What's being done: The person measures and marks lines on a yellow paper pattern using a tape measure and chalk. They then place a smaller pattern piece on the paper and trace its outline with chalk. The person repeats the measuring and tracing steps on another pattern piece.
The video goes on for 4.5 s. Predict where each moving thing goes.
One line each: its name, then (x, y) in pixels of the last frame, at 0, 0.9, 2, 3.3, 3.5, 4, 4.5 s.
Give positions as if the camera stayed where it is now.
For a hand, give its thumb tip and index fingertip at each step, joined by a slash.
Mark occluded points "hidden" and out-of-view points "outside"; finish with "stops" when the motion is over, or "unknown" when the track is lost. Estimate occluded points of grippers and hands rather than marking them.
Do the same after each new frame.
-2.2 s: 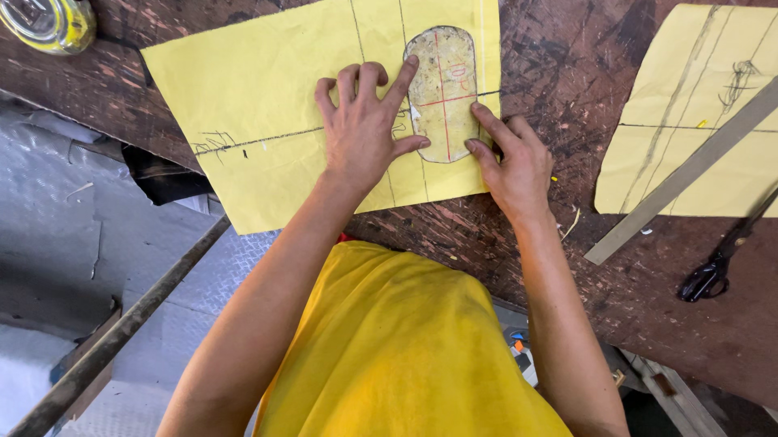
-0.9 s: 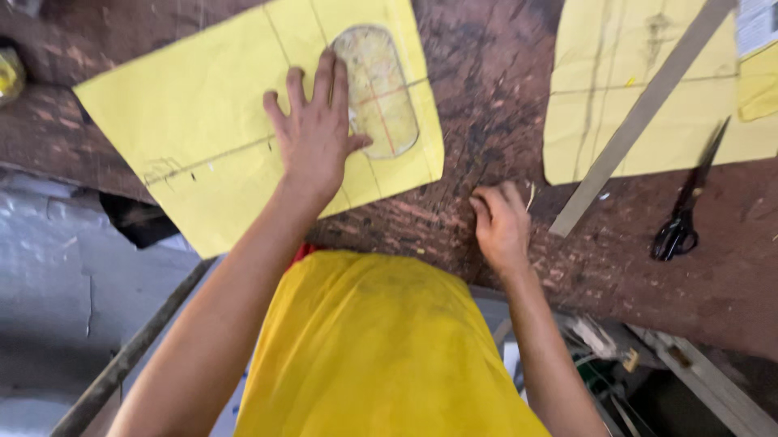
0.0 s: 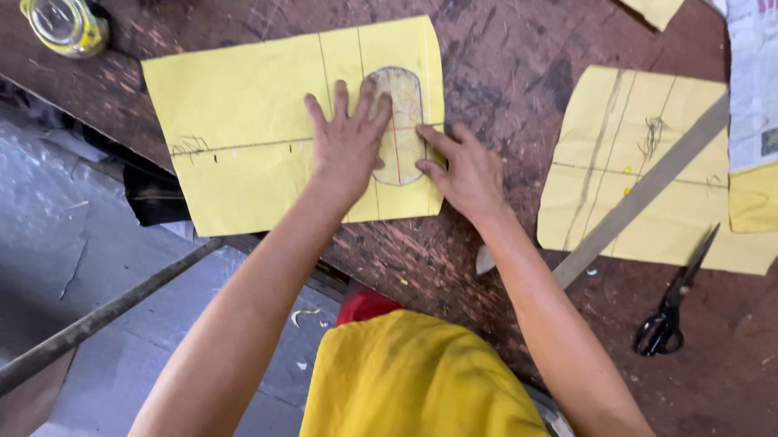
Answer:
white peel-off marking pencil: hidden (467, 248) (455, 112) (424, 134) (426, 145) (447, 144) (426, 142)
left hand: (373, 164)/(384, 90) (396, 167)/(401, 87) (396, 171)/(405, 95) (394, 168)/(401, 88) (394, 166)/(403, 86) (395, 168)/(402, 86) (409, 164)/(398, 91)
right hand: (418, 161)/(422, 120) (462, 240)/(452, 222) (456, 110)/(456, 100) (427, 134)/(422, 128) (430, 147)/(426, 139) (438, 142)/(437, 132) (431, 148)/(430, 141)

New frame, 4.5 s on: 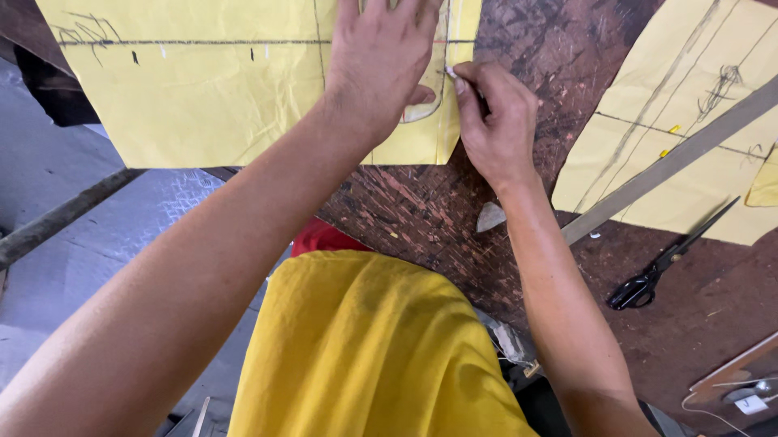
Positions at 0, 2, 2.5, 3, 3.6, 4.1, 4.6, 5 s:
white peel-off marking pencil: (457, 76) (431, 135) (420, 135) (480, 133) (534, 222) (595, 290) (724, 371) (731, 394)
left hand: (425, 103)/outside (426, 82)/(421, 9) unknown
right hand: (463, 85)/(462, 75) (429, 132)/(431, 122) (423, 132)/(423, 122) (487, 141)/(481, 127) (528, 228)/(547, 216) (585, 297)/(611, 286) (677, 368)/(689, 346) (696, 384)/(701, 362)

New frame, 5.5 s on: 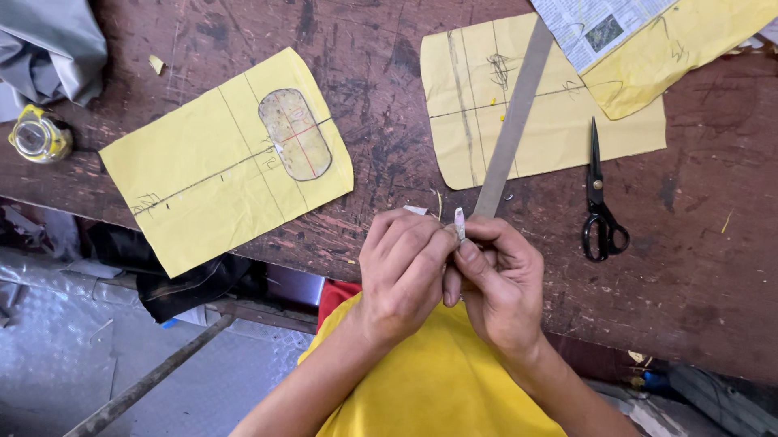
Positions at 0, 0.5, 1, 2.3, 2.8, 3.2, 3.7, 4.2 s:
white peel-off marking pencil: (459, 226) (459, 224) (459, 213) (463, 202) (465, 207) (475, 211) (444, 206) (453, 213)
left hand: (461, 265)/(453, 230) (459, 258)/(457, 232) (440, 218)/(442, 205) (463, 229)/(459, 215) (454, 217)/(450, 203) (462, 219)/(456, 216) (437, 219)/(434, 217) (431, 214)/(431, 212)
right hand: (470, 249)/(461, 230) (472, 246)/(458, 233) (462, 227)/(459, 210) (471, 223)/(469, 209) (474, 226)/(473, 211) (484, 216)/(480, 198) (456, 215)/(445, 207) (469, 211)/(446, 197)

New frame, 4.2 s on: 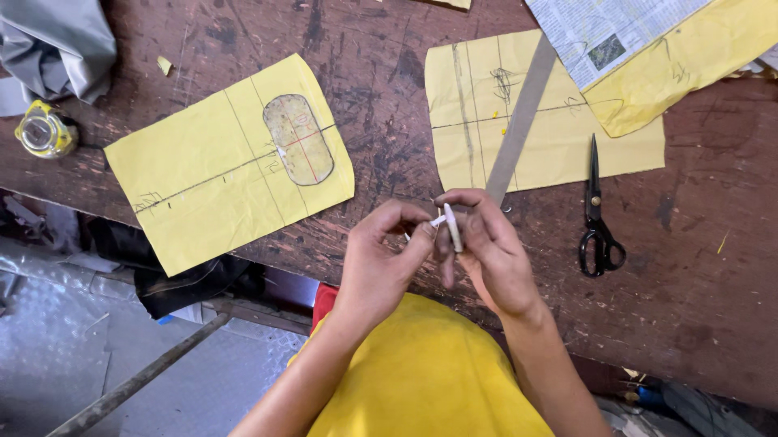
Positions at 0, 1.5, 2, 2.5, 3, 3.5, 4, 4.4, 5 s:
white peel-off marking pencil: (452, 227) (492, 197) (508, 185) (517, 187) (530, 200) (542, 190) (554, 181) (552, 173) (541, 166)
thin white paper strip: (438, 221) (443, 213) (446, 209) (443, 209) (442, 208) (447, 207) (444, 206) (435, 202) (421, 196)
left hand: (430, 228)/(430, 225) (409, 235)/(404, 231) (407, 229)/(399, 226) (390, 231)/(386, 225) (375, 230)/(373, 223) (365, 232)/(362, 227) (351, 232)/(348, 228) (333, 234)/(331, 229) (306, 235)/(302, 231)
right hand: (468, 226)/(446, 211) (487, 197)/(480, 188) (505, 189)/(496, 180) (516, 191)/(503, 182) (535, 189)/(518, 178) (541, 189)/(533, 179) (557, 184)/(544, 177) (558, 177)/(543, 173) (542, 166)/(539, 166)

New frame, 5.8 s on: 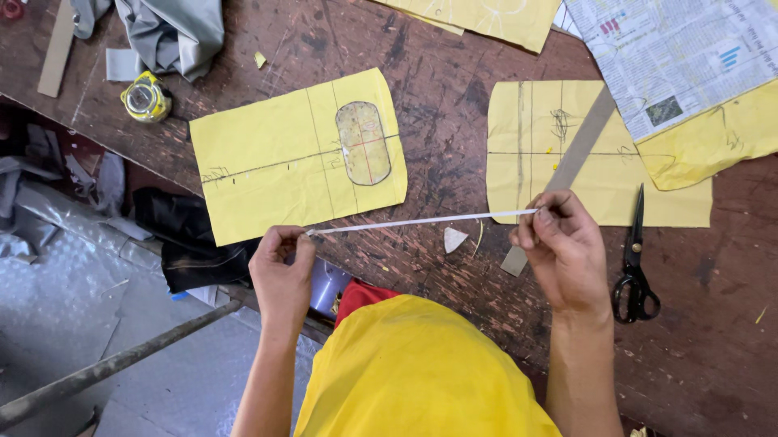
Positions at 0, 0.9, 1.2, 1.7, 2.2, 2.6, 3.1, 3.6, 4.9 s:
white peel-off marking pencil: (539, 212) (551, 217) (557, 217) (516, 209) (439, 192) (403, 164) (400, 146) (389, 123) (354, 121)
thin white paper strip: (421, 221) (292, 218) (283, 270) hidden hidden hidden hidden hidden hidden
left hand: (307, 235)/(305, 234) (260, 245)/(263, 244) (252, 288)/(243, 287) (273, 265)/(265, 246) (382, 177)/(379, 142) (376, 184)/(380, 136) (378, 187)/(378, 131) (376, 184)/(376, 132) (377, 163)/(371, 141)
right hand: (553, 205)/(539, 204) (565, 202)/(551, 207) (562, 206)/(557, 200) (513, 220)/(508, 202) (436, 197)/(435, 185) (403, 166)/(402, 157) (399, 148)/(399, 138) (390, 125)/(389, 117) (358, 119)/(355, 116)

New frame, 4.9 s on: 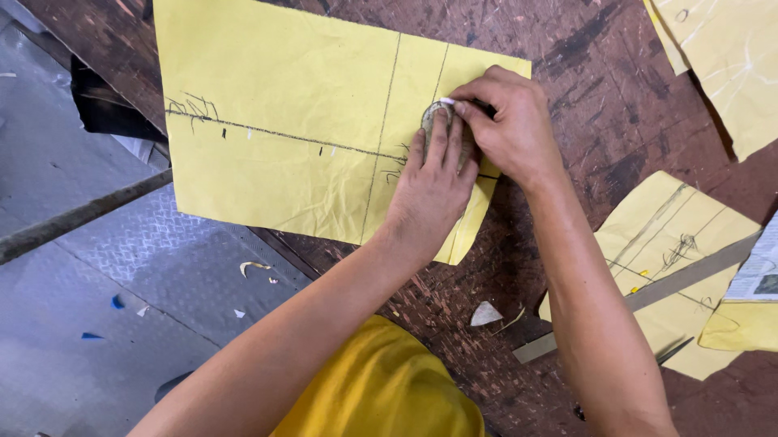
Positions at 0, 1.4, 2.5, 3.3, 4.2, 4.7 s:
white peel-off marking pencil: (452, 103) (426, 87) (422, 88) (410, 102) (404, 109) (422, 89)
left hand: (452, 185)/(458, 143) (461, 178)/(462, 125) (463, 175)/(469, 123) (462, 182)/(472, 132) (467, 183)/(478, 131) (464, 182)/(473, 125)
right hand: (461, 105)/(457, 93) (436, 87)/(429, 74) (430, 89)/(419, 76) (418, 96)/(412, 86) (409, 102)/(406, 92) (429, 80)/(428, 72)

